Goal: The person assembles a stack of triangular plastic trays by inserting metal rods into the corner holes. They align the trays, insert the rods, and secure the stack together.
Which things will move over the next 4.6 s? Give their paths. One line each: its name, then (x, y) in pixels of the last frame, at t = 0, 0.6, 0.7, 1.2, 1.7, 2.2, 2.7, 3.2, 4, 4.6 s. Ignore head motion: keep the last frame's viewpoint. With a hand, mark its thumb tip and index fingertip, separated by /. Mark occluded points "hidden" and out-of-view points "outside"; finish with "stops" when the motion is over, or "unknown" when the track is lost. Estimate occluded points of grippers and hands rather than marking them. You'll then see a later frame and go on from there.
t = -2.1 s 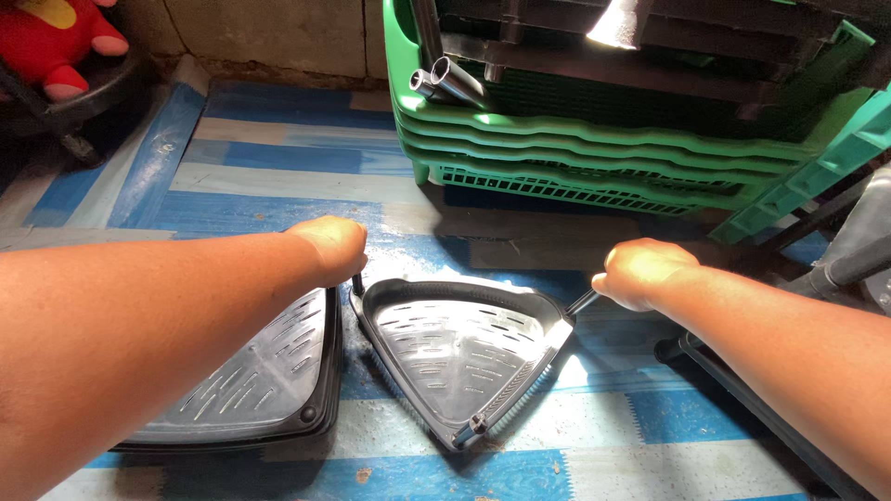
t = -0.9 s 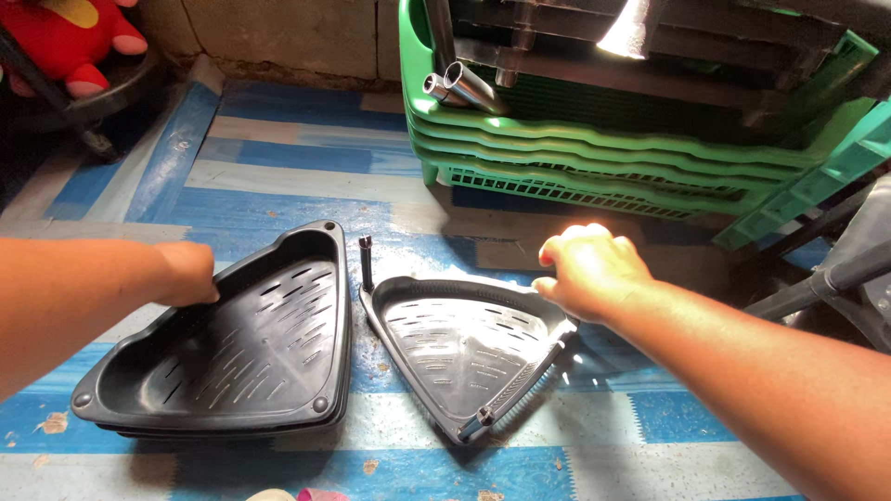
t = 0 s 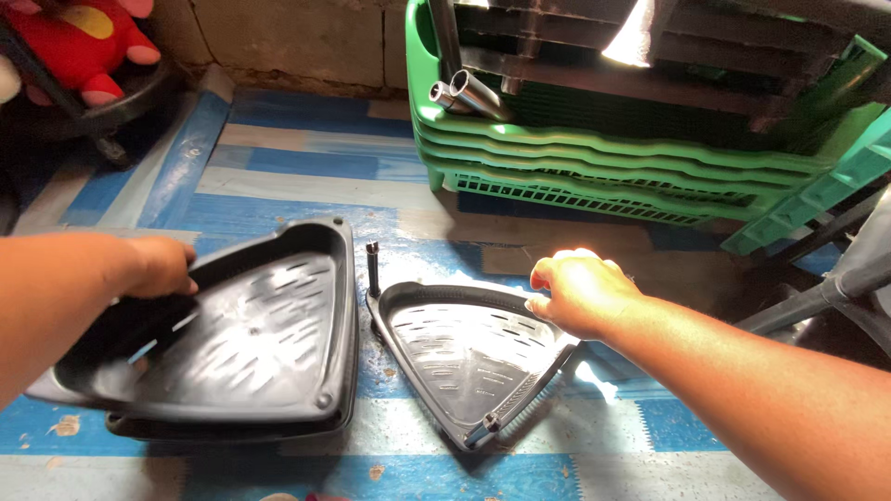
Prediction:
black triangular plastic tray: (230, 331) (278, 260) (311, 267) (523, 320) (560, 298) (535, 291) (504, 285) (496, 288) (490, 291) (486, 295)
black triangular tray with upright rods: (466, 355) (447, 394) stops
left hand: (195, 290)/(190, 264) (253, 191)/(258, 157) (286, 187)/(288, 158) (441, 145)/(421, 151) (350, 182)/(359, 209) (363, 191)/(358, 216) (359, 202)/(359, 224) (359, 214)/(364, 232) stops
right hand: (529, 307)/(537, 287) (492, 246)/(496, 261) (501, 238)/(505, 252) (616, 270)/(606, 274) (648, 283)/(639, 291) (624, 267)/(627, 286) (609, 270)/(603, 295) (606, 271)/(595, 300) (604, 275)/(591, 305) (593, 284)/(585, 311)

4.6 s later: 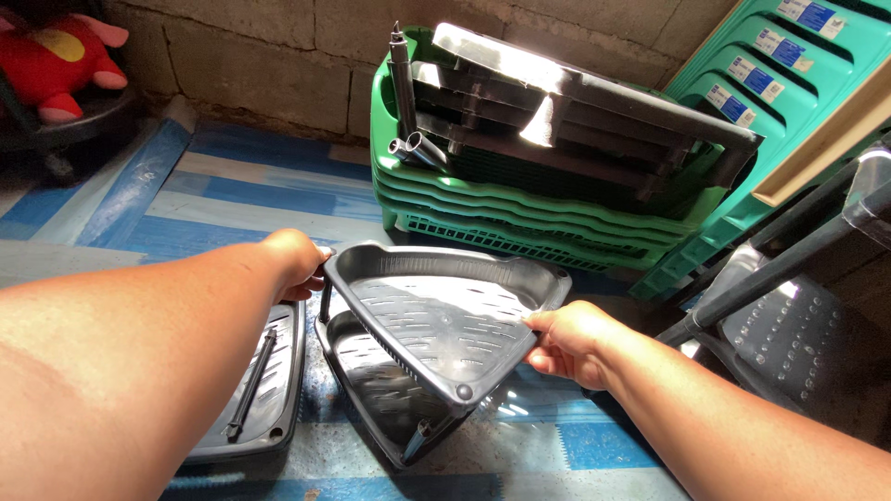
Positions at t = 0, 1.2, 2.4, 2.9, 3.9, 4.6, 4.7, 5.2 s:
left hand: (330, 251)/(331, 266) (333, 249)/(325, 266) (436, 365)/(424, 403) (426, 367)/(424, 397) (424, 372)/(420, 396) (426, 377)/(423, 399) (425, 377)/(422, 399) (415, 370)/(388, 383)
right hand: (528, 315)/(521, 338) (514, 327)/(508, 347) (515, 328)/(505, 340) (509, 330)/(500, 338) (504, 331)/(496, 337) (503, 339)/(494, 344) (503, 341)/(495, 347) (484, 372)/(479, 351)

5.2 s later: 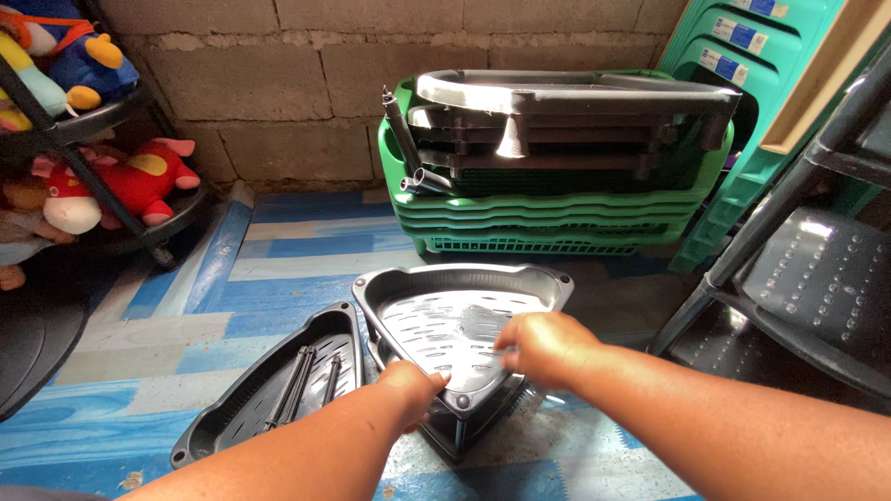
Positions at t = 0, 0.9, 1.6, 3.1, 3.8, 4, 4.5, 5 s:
black triangular plastic tray: (461, 327) (461, 321) (461, 324) (458, 323) (455, 328) (455, 327) (439, 326) (441, 325)
black triangular tray with upright rods: (471, 426) (471, 426) (471, 426) (471, 426) (471, 426) (473, 415) (460, 407) (463, 398)
left hand: (449, 376)/(430, 392) (456, 406)/(459, 391) (460, 408)/(463, 390) (465, 419)/(456, 403) (446, 429)/(448, 409) (420, 417)/(425, 404) (383, 408)/(397, 380) (415, 403)/(427, 384)
right hand: (506, 367)/(501, 350) (512, 409)/(478, 398) (510, 407)/(478, 401) (518, 417)/(477, 400) (540, 393)/(513, 355) (531, 400)/(502, 359) (557, 336)/(540, 310) (561, 330)/(555, 317)

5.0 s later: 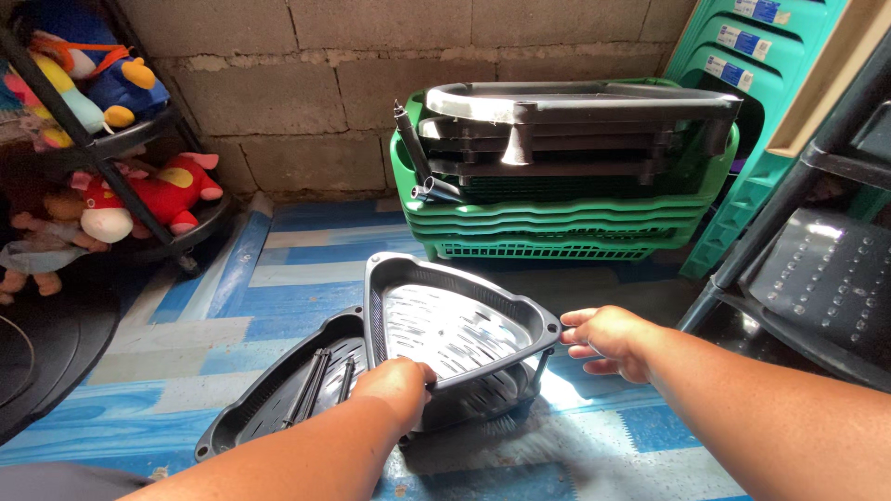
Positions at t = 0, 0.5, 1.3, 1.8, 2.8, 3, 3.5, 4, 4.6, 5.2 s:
left hand: (422, 401)/(434, 384) (416, 398)/(424, 384) (411, 398)/(418, 384) (409, 400)/(414, 387) (410, 401)/(415, 389) (410, 401)/(415, 390) (413, 400)/(418, 391) (416, 399)/(435, 381) (422, 390)/(434, 382) (428, 383)/(435, 385)
right hand: (566, 334)/(561, 321) (550, 314)/(541, 334) (547, 327)/(541, 334) (543, 322)/(540, 328) (544, 326)/(537, 333) (544, 326)/(539, 336) (546, 326)/(539, 334) (544, 323)/(538, 340) (542, 327)/(541, 351) (544, 328)/(546, 337)

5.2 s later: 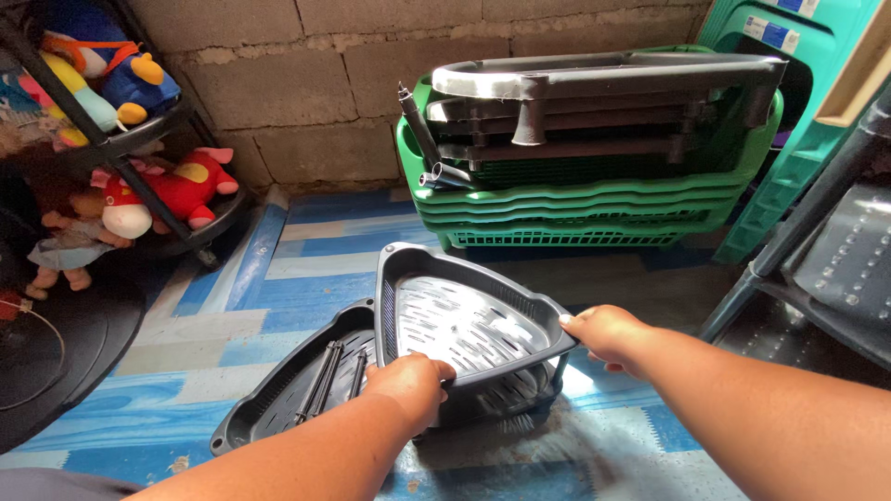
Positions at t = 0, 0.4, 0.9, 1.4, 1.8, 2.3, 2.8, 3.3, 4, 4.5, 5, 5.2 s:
black triangular plastic tray: (461, 317) (457, 324) (455, 324) (455, 322) (456, 319) (456, 322) (454, 321) (456, 317) (463, 317) (482, 320) stops
black triangular tray with upright rods: (487, 395) (487, 395) (487, 395) (487, 395) (487, 395) (487, 395) (487, 395) (487, 395) (471, 402) (465, 387) (463, 403) (463, 403)
left hand: (443, 378)/(450, 380) (442, 393)/(396, 346) (437, 393)/(389, 359) (439, 391)/(390, 354) (441, 389)/(392, 351) (445, 393)/(393, 363) (441, 390)/(391, 359) (444, 386)/(402, 361) (399, 365)/(408, 369) (492, 395)/(491, 407) (454, 374)/(409, 322) (449, 370)/(409, 323)
right hand: (564, 319)/(567, 329) (539, 364)/(566, 339) (543, 386)/(570, 328) (553, 395)/(567, 319) (561, 403)/(568, 316) (571, 409)/(570, 317) (572, 414)/(564, 318) (575, 417)/(567, 319) (566, 363)/(588, 320) (528, 364)/(558, 318) (499, 396)/(552, 328) (498, 396)/(552, 330)

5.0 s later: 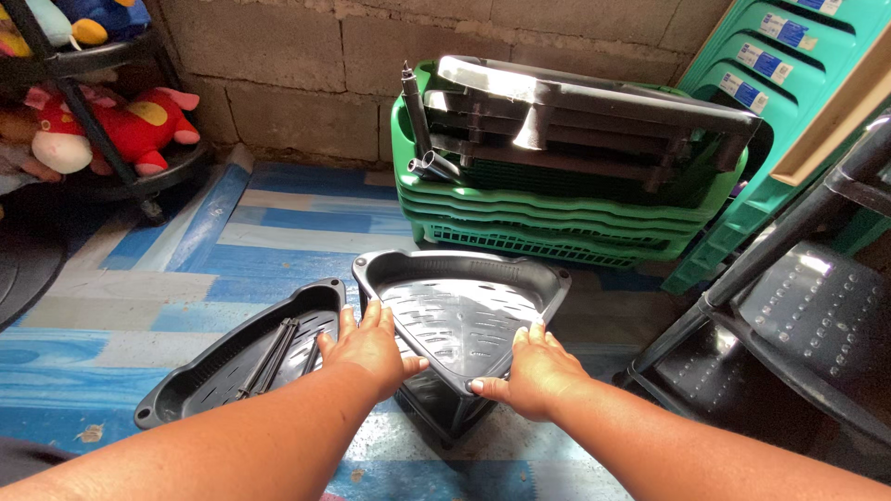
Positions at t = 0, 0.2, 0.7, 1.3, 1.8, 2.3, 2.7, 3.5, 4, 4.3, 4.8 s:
black triangular plastic tray: (459, 315) (460, 315) (458, 311) (468, 321) (460, 326) stops
black triangular tray with loose rods: (262, 358) (262, 358) (262, 358) (262, 358) (262, 358) (262, 358) (262, 358) (262, 358) (262, 358) (305, 335) (295, 339)
left hand: (429, 365)/(385, 305) (424, 360)/(384, 307) (430, 359)/(383, 307) (423, 326)/(382, 287) (399, 316)/(362, 268) (399, 317)/(365, 267) (399, 322)/(362, 268) (341, 412)/(322, 401) (317, 419)/(294, 413) (301, 415)/(276, 411) (283, 407)/(255, 408)
right hand: (471, 390)/(526, 329) (470, 390)/(526, 331) (476, 391)/(504, 333) (478, 410)/(479, 386) (537, 303)/(564, 278) (548, 301)/(568, 280) (544, 313)/(568, 284) (524, 335)/(559, 295) (530, 338)/(547, 307) (529, 336)/(543, 323) (527, 338)/(540, 326)

